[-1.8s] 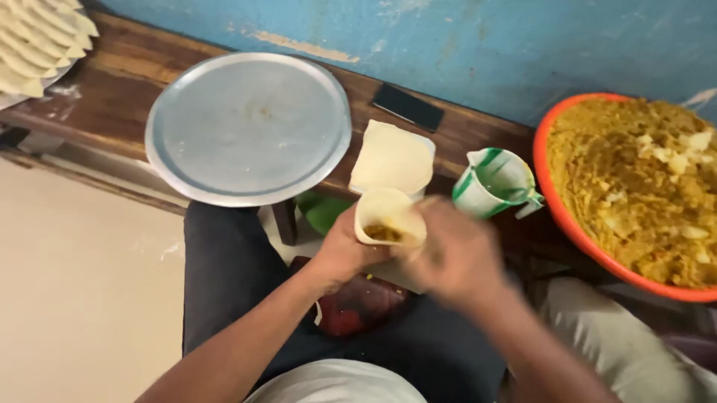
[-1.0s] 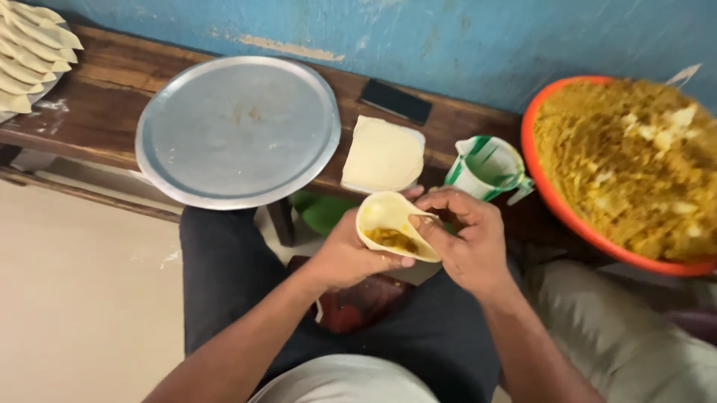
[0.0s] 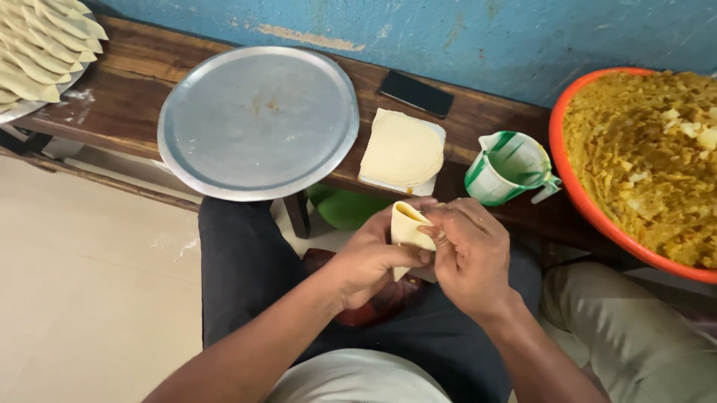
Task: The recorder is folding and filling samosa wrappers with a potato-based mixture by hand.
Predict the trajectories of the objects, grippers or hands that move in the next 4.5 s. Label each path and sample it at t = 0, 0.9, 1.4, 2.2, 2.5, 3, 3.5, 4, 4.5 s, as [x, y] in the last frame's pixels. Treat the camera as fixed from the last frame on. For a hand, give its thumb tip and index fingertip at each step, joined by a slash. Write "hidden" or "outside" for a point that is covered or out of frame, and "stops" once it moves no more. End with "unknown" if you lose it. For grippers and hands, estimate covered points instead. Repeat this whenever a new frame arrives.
pale samosa wrapper: [409, 235] [395, 233] [385, 212] [373, 232] [390, 230] [365, 188] [252, 179] stops
pale samosa wrapper: [402, 150] [402, 150] [402, 150] [402, 150] [402, 150] [402, 150] [402, 150] [402, 150] [380, 151]
left hand: [425, 262]/[433, 204] [402, 249]/[426, 211] [359, 181]/[410, 178] [324, 184]/[394, 176] [336, 189]/[357, 170] [314, 198]/[325, 199] [322, 219]/[330, 217] [334, 222]/[341, 220] [333, 224]/[340, 223]
right hand: [434, 225]/[428, 217] [427, 232]/[436, 223] [407, 210]/[415, 196] [467, 183]/[398, 162] [392, 237]/[403, 201] [350, 184]/[354, 154] [297, 129]/[291, 106] [366, 112]/[366, 108] [369, 116]/[370, 113]

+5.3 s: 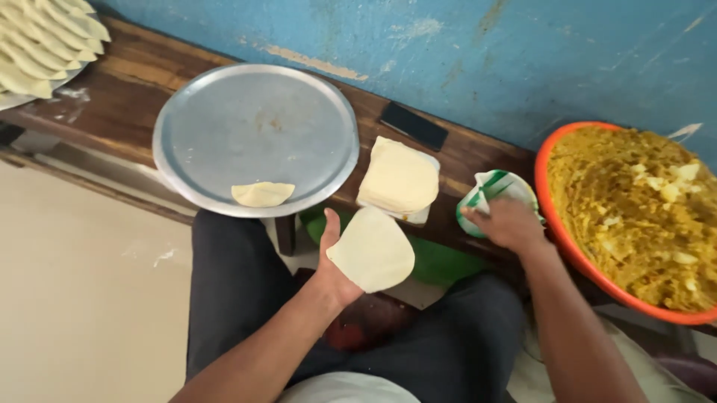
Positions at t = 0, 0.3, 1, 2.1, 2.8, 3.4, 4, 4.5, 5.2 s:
pale samosa wrapper: [372, 250] [401, 253] [410, 247] [438, 252] [419, 254] [422, 262] [426, 243] [412, 237] [385, 238]
lump of yellow potato filling: hidden hidden hidden hidden hidden [557, 190] [575, 205] [495, 224] [391, 250]
left hand: [328, 211]/[387, 213] [350, 204]/[416, 222] [352, 197]/[437, 214] [438, 239]/[450, 221] [438, 280]/[444, 252] [441, 286]/[447, 261] [439, 269]/[447, 240] [427, 269]/[431, 228] [409, 264]/[405, 238]
right hand: [476, 202]/[494, 211] [422, 264]/[432, 230] [495, 250]/[428, 241] [453, 242]/[450, 238] [494, 238]/[492, 236] [544, 192]/[553, 186] [613, 217]/[598, 196] [423, 259]/[414, 253] [514, 231]/[512, 209]

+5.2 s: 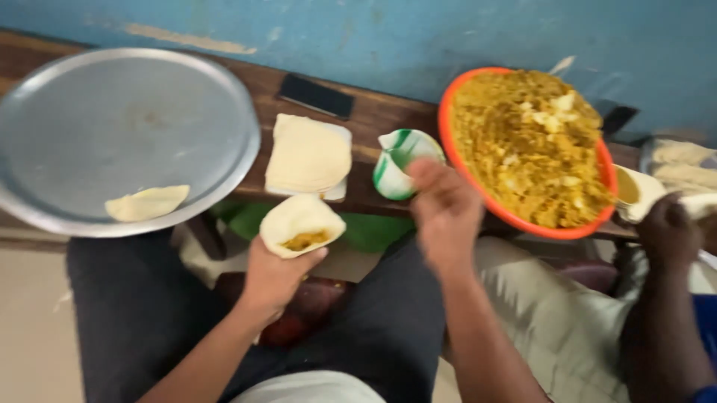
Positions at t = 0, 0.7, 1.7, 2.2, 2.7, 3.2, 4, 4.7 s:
pale samosa wrapper: [301, 227] [310, 225] [312, 236] [330, 248] [322, 249] [332, 260] [317, 244] [287, 254]
lump of yellow potato filling: [304, 240] [311, 240] [321, 247] [328, 252] hidden hidden hidden hidden
left hand: [325, 250]/[316, 223] [331, 251]/[323, 218] [337, 257]/[332, 225] [348, 278]/[357, 196] [359, 272]/[359, 177] [354, 279]/[365, 234] [327, 263]/[351, 224] [251, 205]/[310, 207]
right hand: [421, 194]/[414, 173] [399, 166]/[412, 179] [393, 207]/[388, 214] [379, 222]/[361, 210] [361, 244]/[337, 228] [358, 246]/[354, 240] [352, 236]/[358, 229] [319, 250]/[331, 232]

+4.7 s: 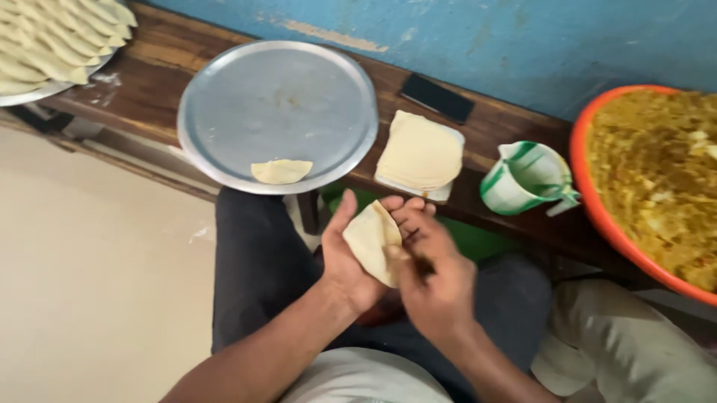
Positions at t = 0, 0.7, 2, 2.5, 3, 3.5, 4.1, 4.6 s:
pale samosa wrapper: [374, 241] [385, 252] [256, 164] stops
pale samosa wrapper: [420, 152] [420, 152] [420, 152] [420, 152] [395, 156] [371, 197] [384, 238] [403, 232]
left hand: [349, 190]/[402, 200] [345, 196]/[412, 194] [309, 212]/[339, 216] [320, 209]/[344, 219] [320, 204]/[343, 216] [329, 172]/[385, 168] [329, 189]/[398, 202] [341, 180]/[421, 189]
right hand: [405, 242]/[420, 227] [497, 185]/[421, 159] [279, 144]/[277, 135] [385, 113]/[383, 107] [389, 119]/[390, 119] [379, 214]/[374, 198] [389, 263]/[398, 223] [419, 220]/[437, 181]

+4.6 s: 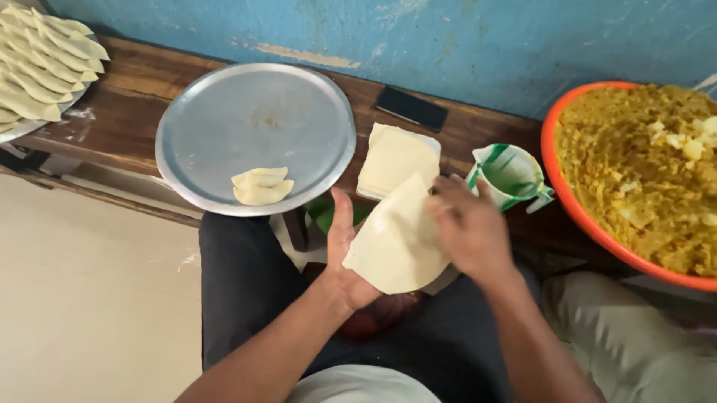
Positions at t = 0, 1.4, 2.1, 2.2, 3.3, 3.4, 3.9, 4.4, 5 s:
pale samosa wrapper: [400, 238] [431, 232] [414, 253] [414, 257] [432, 244] [416, 237] [404, 228] [402, 231] [390, 238]
lump of yellow potato filling: hidden hidden hidden hidden [484, 216] [418, 244] [401, 233] [401, 243] [388, 250]
left hand: [334, 190]/[415, 194] [418, 223]/[433, 212] [423, 278]/[418, 231] [421, 284]/[414, 238] [442, 277]/[441, 223] [434, 269]/[433, 218] [409, 248]/[403, 211] [414, 261]/[406, 232] [404, 263]/[400, 233]
right hand: [415, 226]/[430, 185] [453, 223]/[446, 222] [554, 113]/[568, 106] [550, 105]/[570, 96] [516, 222]/[497, 193] [432, 251]/[422, 236] [404, 279]/[384, 250] [440, 256]/[442, 219] [527, 165]/[531, 155]

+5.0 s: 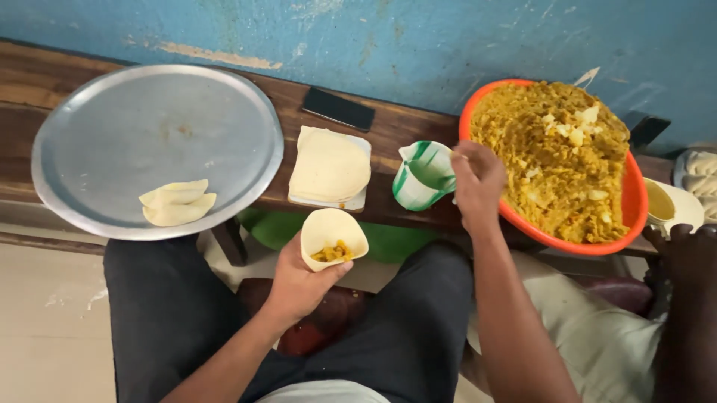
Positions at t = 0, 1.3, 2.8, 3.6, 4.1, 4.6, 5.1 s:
pale samosa wrapper: [333, 240] [328, 231] [328, 238] [322, 251] [342, 260] [341, 248] [326, 246]
left hand: [348, 263]/[342, 233] [349, 264]/[346, 219] [345, 272]/[338, 212] [353, 273]/[348, 203] [360, 282]/[368, 222] [369, 273]/[373, 259] [328, 259]/[350, 214]
right hand: [457, 158]/[460, 149] [324, 283]/[329, 230] [372, 259]/[342, 241] [350, 252]/[330, 241] [356, 244]/[356, 238] [329, 247]/[329, 239] [375, 237]/[379, 229]

